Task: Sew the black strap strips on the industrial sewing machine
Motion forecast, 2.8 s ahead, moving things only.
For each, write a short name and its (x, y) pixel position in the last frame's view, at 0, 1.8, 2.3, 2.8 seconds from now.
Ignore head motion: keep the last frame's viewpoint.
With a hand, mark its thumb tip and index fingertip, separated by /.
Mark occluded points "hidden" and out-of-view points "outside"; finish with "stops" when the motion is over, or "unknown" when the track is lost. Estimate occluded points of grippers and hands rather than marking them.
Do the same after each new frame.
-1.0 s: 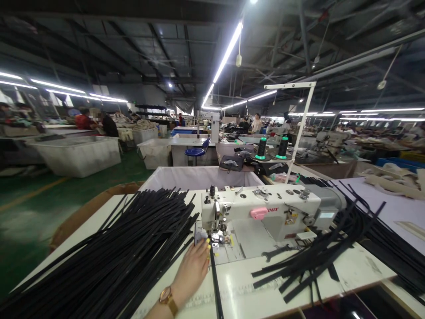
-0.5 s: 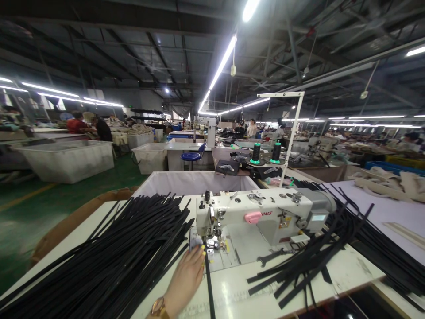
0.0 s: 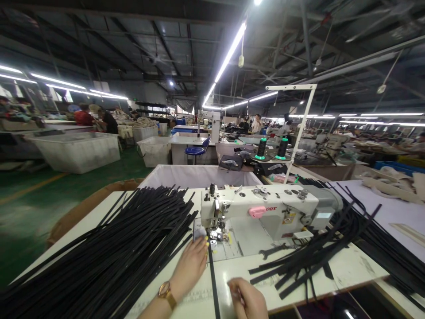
black strap strip: (213, 276) (204, 234) hidden hidden
left hand: (205, 254)/(212, 244) (201, 239)/(207, 234) unknown

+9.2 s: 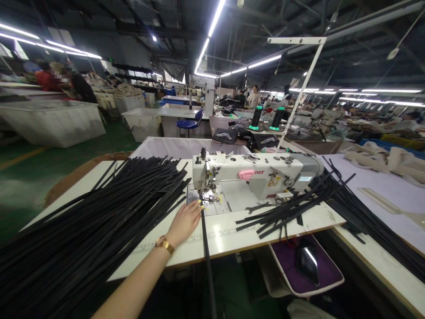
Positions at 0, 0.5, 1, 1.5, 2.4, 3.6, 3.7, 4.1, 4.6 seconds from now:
black strap strip: (206, 246) (206, 241) (203, 226) (203, 223) (201, 217) (203, 215) (203, 215) (203, 220) (204, 221)
thread snips: hidden hidden (225, 293) (230, 279) (222, 243) (208, 231) (209, 231) (220, 229) (220, 231)
left hand: (198, 215)/(204, 208) (199, 215)/(204, 208) (198, 215)/(204, 208) (197, 219)/(203, 211) (204, 234)/(203, 244) (201, 233)/(207, 236) (201, 232)/(207, 235) (201, 279)/(192, 289) (199, 214)/(203, 205)

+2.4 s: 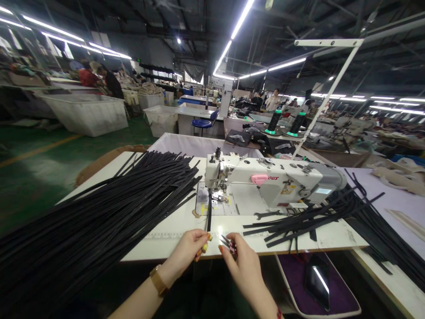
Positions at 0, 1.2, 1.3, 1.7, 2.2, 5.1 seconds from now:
thread snips: (228, 245) (216, 231) (216, 231) (227, 230) (227, 233) hidden
left hand: (212, 233)/(209, 242) (209, 232)/(214, 235) (209, 231)/(215, 234) (205, 277)/(196, 285) (208, 213)/(211, 205) (202, 204)/(207, 202)
right hand: (224, 246)/(225, 243) (216, 233)/(217, 234) (217, 233)/(217, 235) (225, 232)/(227, 227) (228, 236)/(223, 228) (214, 240)/(208, 248)

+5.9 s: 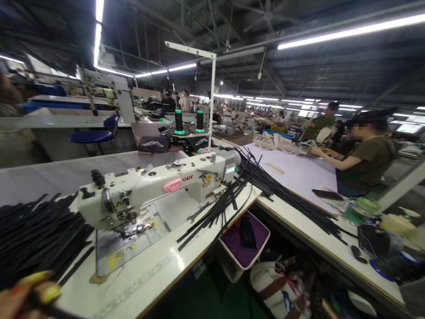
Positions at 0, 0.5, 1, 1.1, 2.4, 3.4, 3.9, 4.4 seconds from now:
black strap strip: (113, 288) (119, 271) (127, 255) (126, 256) (126, 259) hidden hidden (114, 247)
thread snips: hidden hidden (140, 257) (139, 257) (139, 255) hidden hidden (109, 278)

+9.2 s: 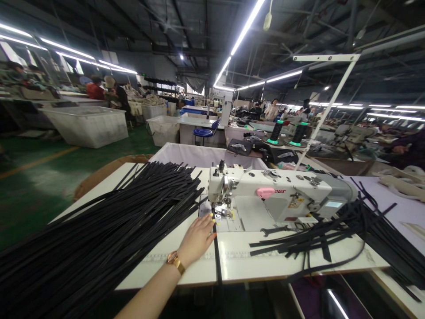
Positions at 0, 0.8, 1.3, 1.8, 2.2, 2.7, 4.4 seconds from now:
black strap strip: (217, 257) (216, 257) (216, 260) (217, 264) (216, 255) (215, 233) (213, 207)
left hand: (214, 233)/(217, 222) (214, 234)/(217, 222) (214, 233)/(216, 222) (214, 233)/(217, 222) (213, 233)/(217, 222) (214, 233)/(216, 222) (210, 201)/(215, 202)

